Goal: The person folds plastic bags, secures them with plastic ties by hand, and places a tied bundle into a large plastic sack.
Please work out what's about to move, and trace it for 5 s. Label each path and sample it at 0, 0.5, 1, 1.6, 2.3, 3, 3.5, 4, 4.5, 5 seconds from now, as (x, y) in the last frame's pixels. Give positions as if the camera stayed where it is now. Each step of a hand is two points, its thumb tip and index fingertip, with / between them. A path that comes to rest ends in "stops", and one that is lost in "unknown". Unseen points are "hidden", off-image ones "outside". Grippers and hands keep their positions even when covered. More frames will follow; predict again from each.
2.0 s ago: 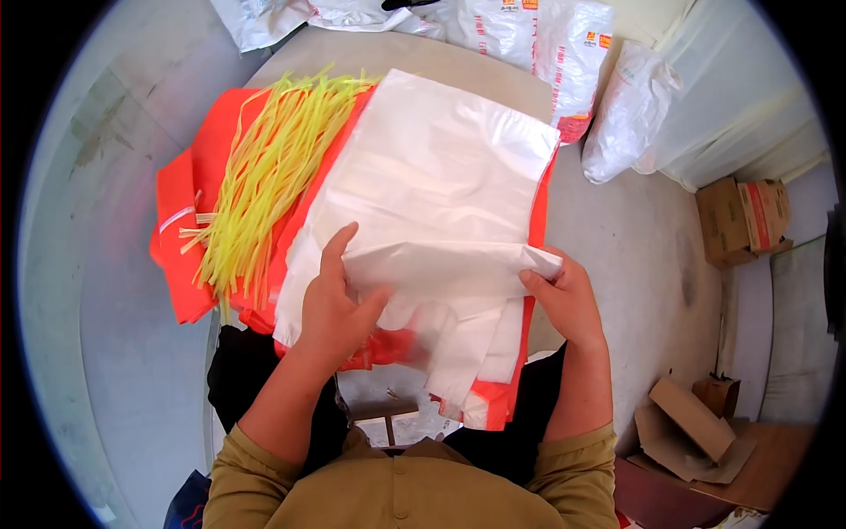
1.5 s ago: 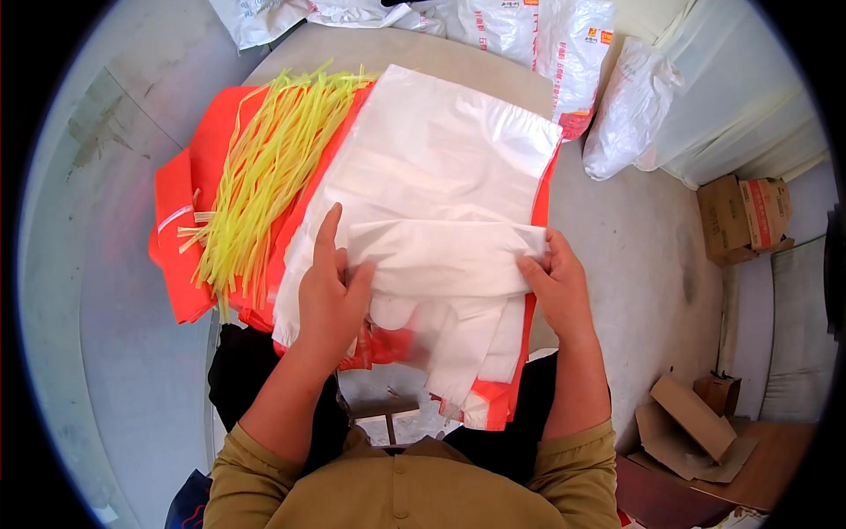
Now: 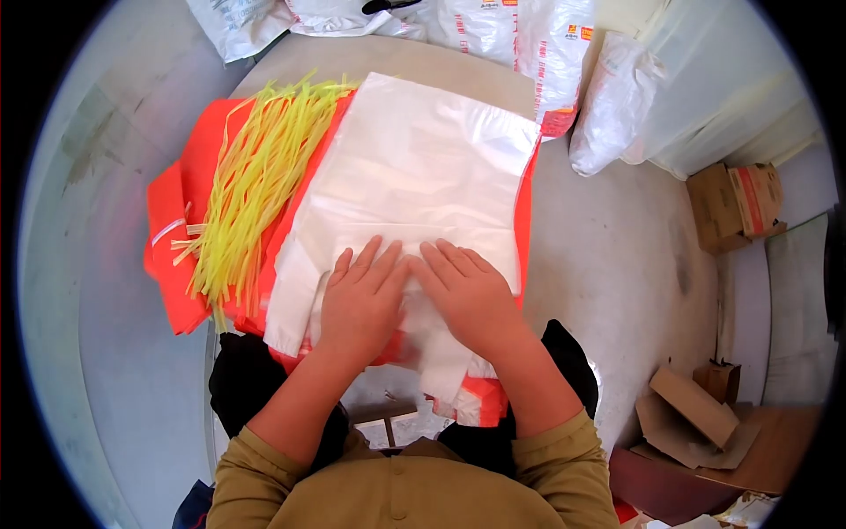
folded white plastic bags: (416, 258) (454, 258) (459, 284) (458, 290) (462, 276) stops
left hand: (393, 293)/(406, 260) (387, 304)/(397, 276) (421, 335)/(417, 274) (416, 345)/(427, 285) (397, 355)/(413, 318) (406, 349)/(415, 326) (403, 345)/(414, 327) (404, 340)/(411, 333) (401, 338)/(405, 330) (402, 341)/(406, 319)
right hand: (439, 286)/(419, 260) (527, 246)/(533, 216) (516, 236)/(518, 203) (505, 228)/(509, 217) (521, 213)/(522, 209) (522, 213)/(521, 212) stops

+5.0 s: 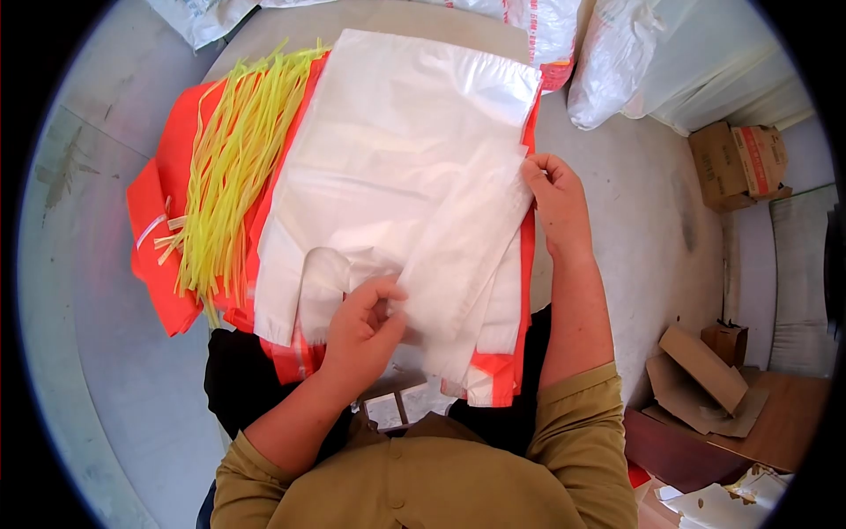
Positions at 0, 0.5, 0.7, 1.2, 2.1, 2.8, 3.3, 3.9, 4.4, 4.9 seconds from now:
folded white plastic bags: (467, 243) (465, 243) (466, 242) (465, 241) (467, 239) (456, 252) (436, 250) (458, 235) (476, 239) (481, 229)
left hand: (402, 320)/(405, 295) (399, 312)/(402, 292) (397, 307)/(402, 294) (397, 308)/(402, 296) (406, 317)/(408, 306) (426, 301)/(409, 242) (439, 252)/(434, 232) (455, 290)/(414, 239) (250, 229)/(248, 210) (242, 195)/(241, 184)
right hand: (526, 163)/(519, 165) (526, 164)/(518, 163) (526, 162)/(519, 162) (527, 160)/(520, 162) (513, 164)/(526, 142) (488, 179)/(508, 135) (484, 237)/(505, 153) (475, 234)/(475, 189) (491, 233)/(484, 192) (494, 225)/(487, 185)

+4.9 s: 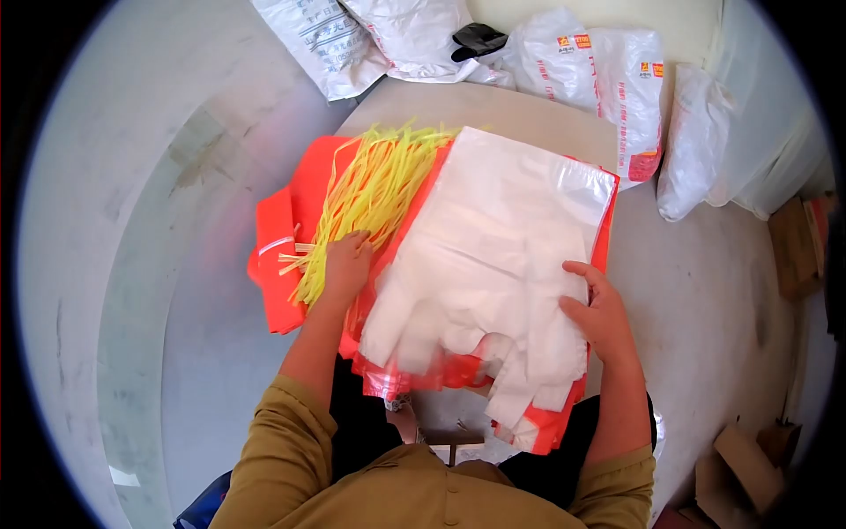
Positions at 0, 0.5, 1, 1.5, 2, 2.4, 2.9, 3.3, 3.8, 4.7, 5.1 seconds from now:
folded white plastic bags: (555, 307) (575, 298) (544, 303) (544, 307) (545, 310) (553, 310) (559, 312) stops
yellow plastic tie: hidden (484, 270) (525, 259) (529, 266) (592, 325) (618, 332) (549, 278) (541, 271) (598, 320) (595, 295) (588, 302)
left hand: (369, 243)/(368, 233) (443, 248)/(488, 266) (545, 308)/(544, 297) (543, 313)/(536, 289) (523, 320)/(532, 279) (536, 318)/(541, 279) (537, 319)/(542, 287) (501, 292)/(511, 277) (514, 299)/(515, 283) (530, 343)/(549, 292) (552, 352)/(578, 307)
right hand: (564, 304)/(563, 271) (583, 292)/(582, 256) (579, 306)/(588, 269) (592, 338)/(594, 301) (635, 359)/(633, 363) (659, 329)/(637, 317) (567, 302)/(554, 280) (570, 296)/(564, 271) (606, 326)/(610, 324) (598, 295)/(592, 288) (599, 300)/(591, 295)

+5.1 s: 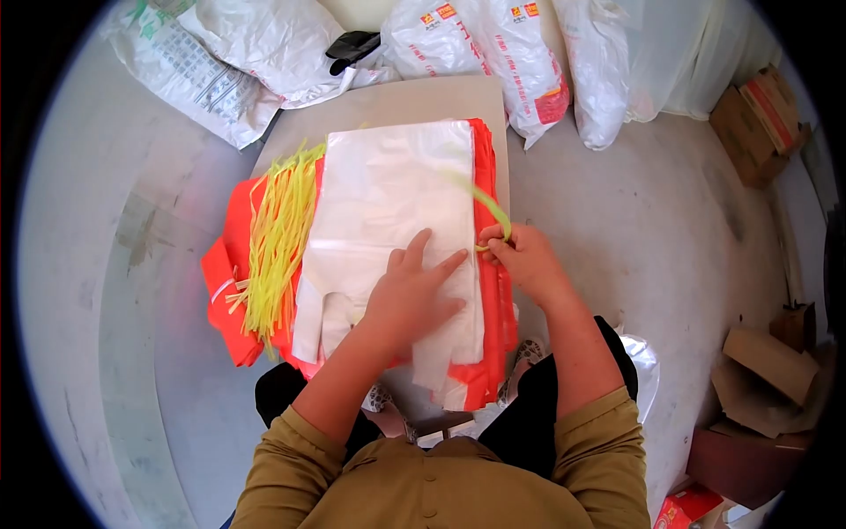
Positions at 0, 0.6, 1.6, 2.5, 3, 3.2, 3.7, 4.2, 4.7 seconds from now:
folded white plastic bags: (442, 264) (442, 266) (439, 277) stops
yellow plastic tie: (484, 247) (487, 248) (412, 266) (425, 256) (426, 258) (430, 266) (412, 277) (435, 272) (434, 272)
left hand: (453, 305)/(463, 255) (453, 305)/(461, 256) (419, 302)/(420, 264) (417, 272)/(417, 253) (419, 268)/(418, 264) (418, 270)/(416, 266) (414, 274)/(417, 271) (412, 278)/(402, 283) (420, 281)/(401, 297)
right hand: (489, 241)/(482, 239) (502, 246)/(497, 238) (441, 257)/(430, 257) (423, 265)/(431, 262) (442, 259)/(429, 254) (444, 259)/(433, 257) (429, 271)/(425, 265) (457, 268)/(453, 264) (447, 267)/(447, 264)

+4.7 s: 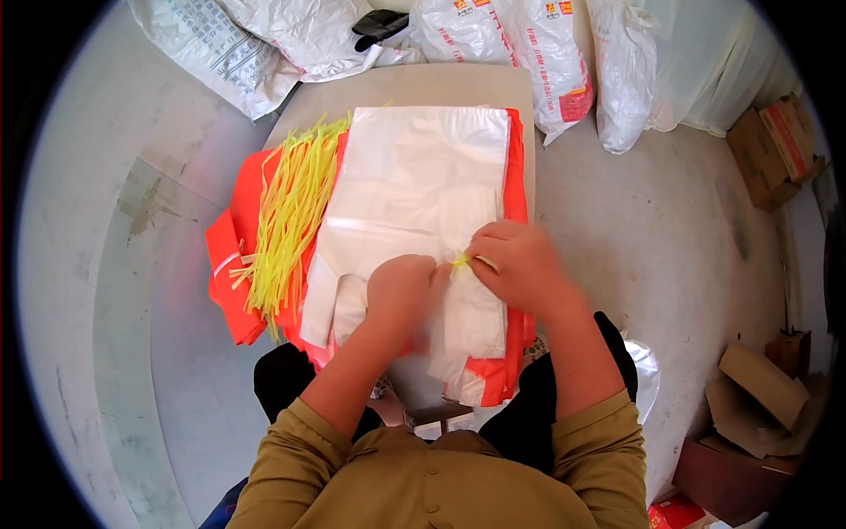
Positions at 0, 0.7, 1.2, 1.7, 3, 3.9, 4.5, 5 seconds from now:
folded white plastic bags: (472, 270) (472, 270) (472, 276) (472, 273) (473, 276) (483, 272) (437, 288) (455, 292)
yellow plastic tie: (461, 262) (453, 261) (467, 268) (450, 262) (456, 262) (467, 260) (436, 274) (454, 278)
left hand: (445, 270)/(423, 284) (450, 275)/(446, 271) (449, 269)/(453, 248) (452, 255)/(450, 259) (450, 258)/(451, 264) (437, 268)/(426, 253) (430, 292)/(440, 278) (424, 282)/(449, 280)
right hand: (478, 257)/(478, 254) (460, 259)/(460, 258) (471, 262)/(459, 256) (463, 265)/(461, 257) (467, 266)/(459, 260) (506, 262)/(510, 231) (482, 261)/(481, 237) (474, 263)/(475, 229)

